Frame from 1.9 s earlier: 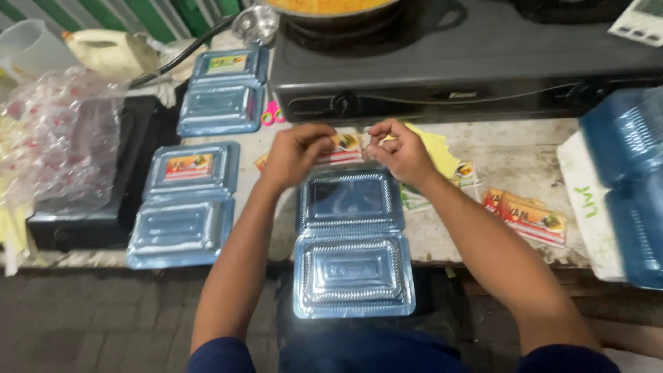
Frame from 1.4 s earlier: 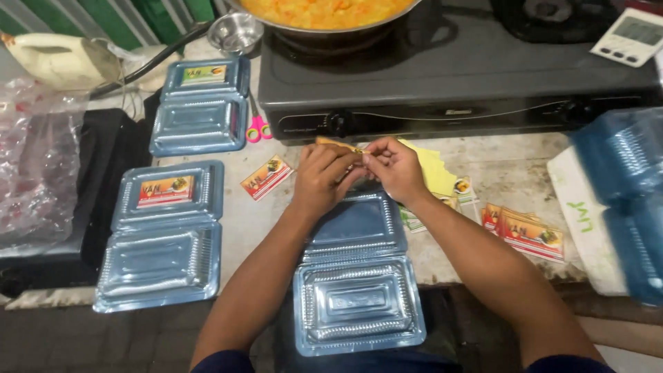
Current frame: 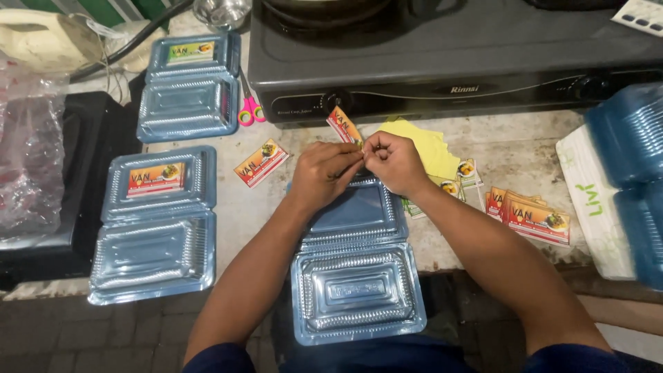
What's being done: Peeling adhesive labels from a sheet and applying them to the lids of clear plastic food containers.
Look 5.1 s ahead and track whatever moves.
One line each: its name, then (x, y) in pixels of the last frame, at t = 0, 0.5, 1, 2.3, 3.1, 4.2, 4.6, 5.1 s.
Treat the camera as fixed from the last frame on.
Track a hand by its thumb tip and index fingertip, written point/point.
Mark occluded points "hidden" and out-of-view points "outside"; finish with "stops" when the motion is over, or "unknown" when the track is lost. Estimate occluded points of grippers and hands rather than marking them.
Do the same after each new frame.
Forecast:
orange and red VAN label: (345, 127) (346, 128) (345, 129) (354, 152) (347, 151) (343, 199) (348, 207) (347, 209)
yellow backing paper: hidden hidden hidden (388, 140) (405, 136) hidden hidden hidden
left hand: (364, 160)/(364, 158) (363, 158)/(364, 156) (360, 156)/(363, 153) (335, 156)/(332, 157) (336, 157)/(335, 159) (322, 211)/(307, 191) (326, 221)/(309, 194) (323, 222)/(311, 197)
right hand: (366, 155)/(363, 152) (368, 154)/(364, 152) (365, 153)/(363, 151) (412, 133)/(409, 136) (357, 187)/(364, 154) (371, 198)/(368, 185) (374, 216)/(368, 188) (373, 217)/(369, 191)

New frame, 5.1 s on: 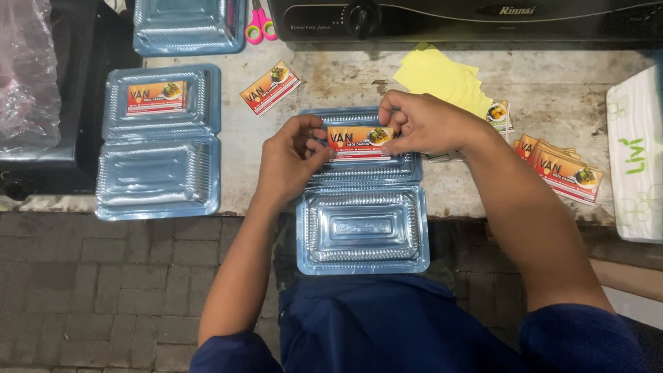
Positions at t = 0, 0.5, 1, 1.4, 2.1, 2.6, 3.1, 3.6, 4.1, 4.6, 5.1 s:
left hand: (333, 154)/(322, 126) (333, 157)/(323, 128) (335, 157)/(324, 131) (338, 153)/(313, 120) (336, 130)/(321, 106) (346, 124)/(333, 108) (342, 117)/(332, 109) (332, 115)/(334, 108) (325, 119)/(328, 106) (328, 128)/(327, 109) (341, 144)/(330, 110)
right hand: (388, 154)/(386, 125) (390, 153)/(385, 126) (385, 157)/(383, 128) (374, 155)/(381, 103) (376, 133)/(378, 105) (369, 148)/(374, 106) (354, 120)/(373, 104) (370, 122)/(375, 106) (380, 120)/(379, 106) (369, 134)/(377, 108) (371, 146)/(376, 107)

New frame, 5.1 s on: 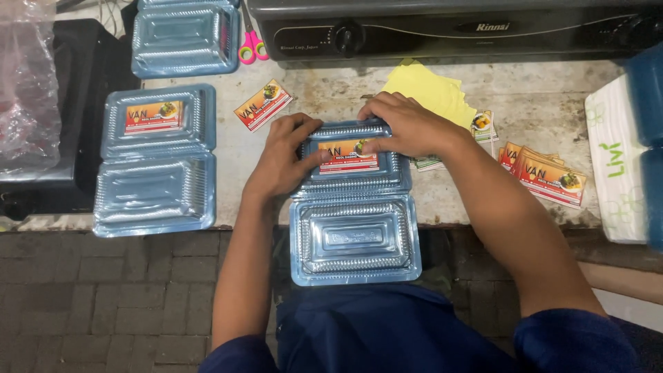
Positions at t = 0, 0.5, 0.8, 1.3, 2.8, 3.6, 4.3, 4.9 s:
left hand: (332, 157)/(321, 125) (328, 146)/(321, 125) (325, 143)/(320, 125) (287, 122)/(294, 125) (289, 128)/(292, 125) (287, 135)/(295, 126) (289, 125)/(292, 126) (287, 123)/(288, 124)
right hand: (362, 158)/(365, 121) (349, 136)/(361, 120) (350, 134)/(361, 120) (363, 133)/(372, 115) stops

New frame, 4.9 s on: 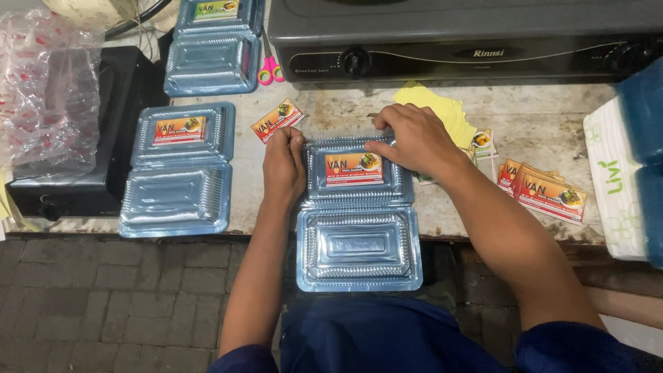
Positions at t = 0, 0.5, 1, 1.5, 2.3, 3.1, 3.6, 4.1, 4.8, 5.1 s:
orange and red VAN label: (354, 168) (354, 175) (355, 179) (355, 180) (150, 122) (179, 130) stops
clear plastic clamshell container: (357, 207) (356, 207) (356, 205) (355, 211) (163, 172) (179, 165) stops
orange and red VAN label: (278, 120) (278, 120) (278, 120) (278, 120) (278, 120) (278, 120) (278, 120) (278, 120) (293, 120) (293, 120)
left hand: (297, 136)/(299, 137) (285, 138)/(288, 150) (295, 198)/(299, 194) (290, 189)/(296, 195) (75, 150)/(83, 151) (109, 144)/(106, 145) (192, 166)/(176, 151) (284, 138)/(273, 103) (307, 132)/(286, 123) (304, 130)/(292, 128)
right hand: (369, 149)/(380, 129) (408, 164)/(396, 156) (413, 201)/(412, 201) (413, 202)/(407, 208) (371, 186)/(371, 182) (365, 189)/(365, 184) (368, 151)/(370, 144) (370, 140)/(373, 137) (369, 145)/(377, 143) (365, 150)/(371, 146)

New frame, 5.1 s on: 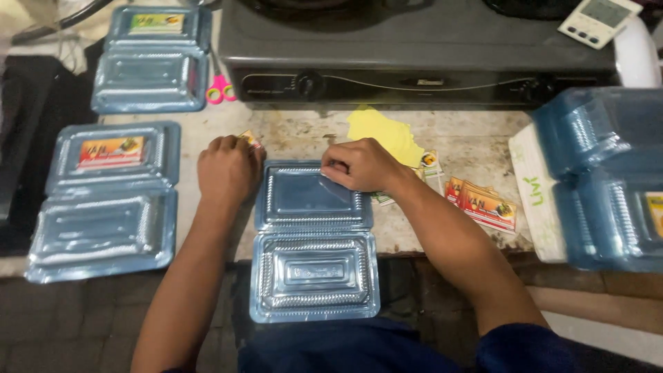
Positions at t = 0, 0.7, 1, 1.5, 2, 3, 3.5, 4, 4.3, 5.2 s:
orange and red VAN label: (247, 142) (330, 99) (315, 107) (341, 107) (345, 108) (346, 113) (343, 112) stops
left hand: (259, 152)/(245, 150) (328, 135)/(327, 133) (326, 147)/(319, 130) (322, 138)/(323, 130) (326, 144)/(331, 130) (328, 147)/(329, 136) (327, 149)/(332, 138) (328, 148)/(332, 138) (329, 146)/(332, 140) (324, 140)/(327, 135)
right hand: (323, 172)/(329, 168) (355, 118)/(351, 118) (336, 136)/(339, 129) (337, 139)/(340, 134) (333, 139)/(336, 138) (325, 142)/(328, 144) (329, 146)/(333, 146) (335, 146)/(337, 149) (337, 147)/(338, 150) (330, 144)/(332, 146)

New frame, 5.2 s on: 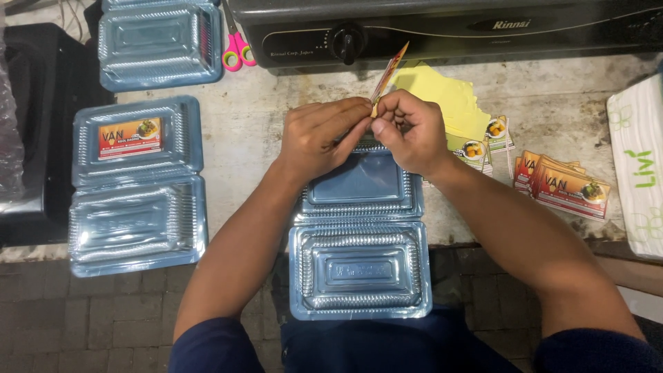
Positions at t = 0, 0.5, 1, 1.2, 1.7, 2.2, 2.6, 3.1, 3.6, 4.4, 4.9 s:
orange and red VAN label: (388, 75) (390, 76) (395, 77) (395, 79) (394, 80) (397, 81) (393, 85) (362, 71) (342, 98) (315, 85) (354, 72)
yellow backing paper: hidden hidden hidden hidden hidden hidden hidden (371, 102) (383, 91) (369, 98) (418, 86)
left hand: (368, 118)/(373, 112) (368, 116)/(372, 111) (366, 115)/(373, 111) (367, 114)/(372, 107) (366, 114)/(371, 108) (365, 114)/(370, 111) (363, 115)/(366, 116) (343, 102)/(344, 111) (310, 98)/(315, 101) (295, 97)/(298, 97) (365, 129)/(358, 107)
right hand: (374, 120)/(376, 120) (378, 112)/(376, 120) (376, 112)/(371, 118) (374, 110)/(368, 114) (373, 110)/(366, 114) (373, 113)/(368, 116) (369, 116)/(366, 121) (384, 101)/(384, 105) (415, 85)/(413, 89) (408, 94)/(408, 68) (361, 136)/(379, 103)

